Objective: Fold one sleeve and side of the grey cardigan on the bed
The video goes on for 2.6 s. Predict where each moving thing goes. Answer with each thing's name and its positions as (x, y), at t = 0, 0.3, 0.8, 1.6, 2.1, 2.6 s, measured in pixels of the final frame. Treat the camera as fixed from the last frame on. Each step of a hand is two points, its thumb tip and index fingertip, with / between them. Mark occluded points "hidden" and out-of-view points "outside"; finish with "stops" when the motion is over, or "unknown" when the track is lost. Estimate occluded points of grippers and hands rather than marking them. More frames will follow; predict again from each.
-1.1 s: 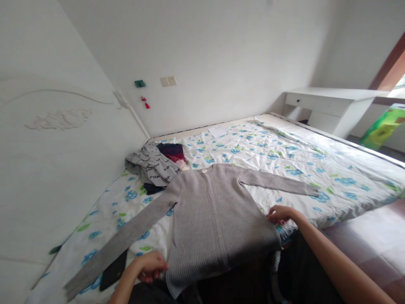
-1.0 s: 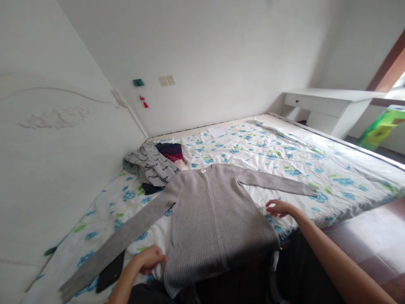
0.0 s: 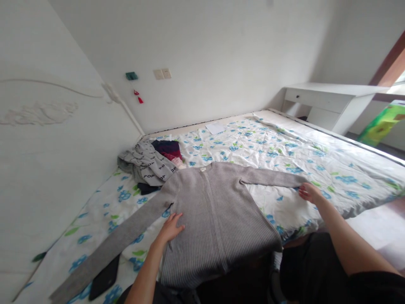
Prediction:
left hand: (183, 225)/(181, 215) (173, 222)/(171, 214) (176, 231)/(175, 219) (181, 226)/(180, 215) stops
right hand: (299, 182)/(301, 182) (267, 207)/(271, 208) (270, 221)/(274, 217) (297, 173)/(299, 170) (309, 170)/(312, 165) (284, 185)/(287, 187)

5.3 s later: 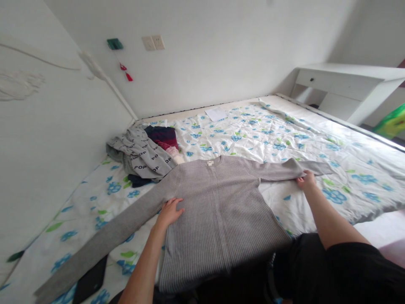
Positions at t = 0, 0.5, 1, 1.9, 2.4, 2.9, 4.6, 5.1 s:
left hand: (181, 208)/(181, 201) (155, 197)/(148, 192) (159, 199)/(152, 192) (179, 208)/(184, 205) (181, 206)/(184, 206) (175, 201)/(175, 199) (176, 195)/(174, 188) (184, 194)/(185, 188)

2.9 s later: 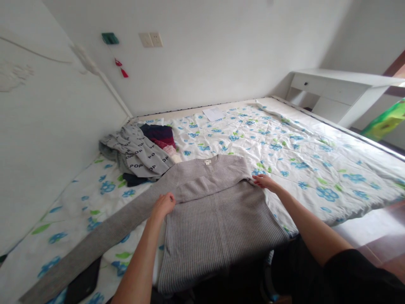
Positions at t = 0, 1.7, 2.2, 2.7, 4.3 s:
left hand: (172, 200)/(172, 198) (173, 194)/(170, 187) (181, 194)/(183, 187) (180, 223)/(183, 210) (179, 204)/(185, 197)
right hand: (250, 176)/(254, 181) (242, 153)/(245, 153) (250, 179)/(252, 180) (269, 207)/(276, 203) (253, 183)/(247, 176)

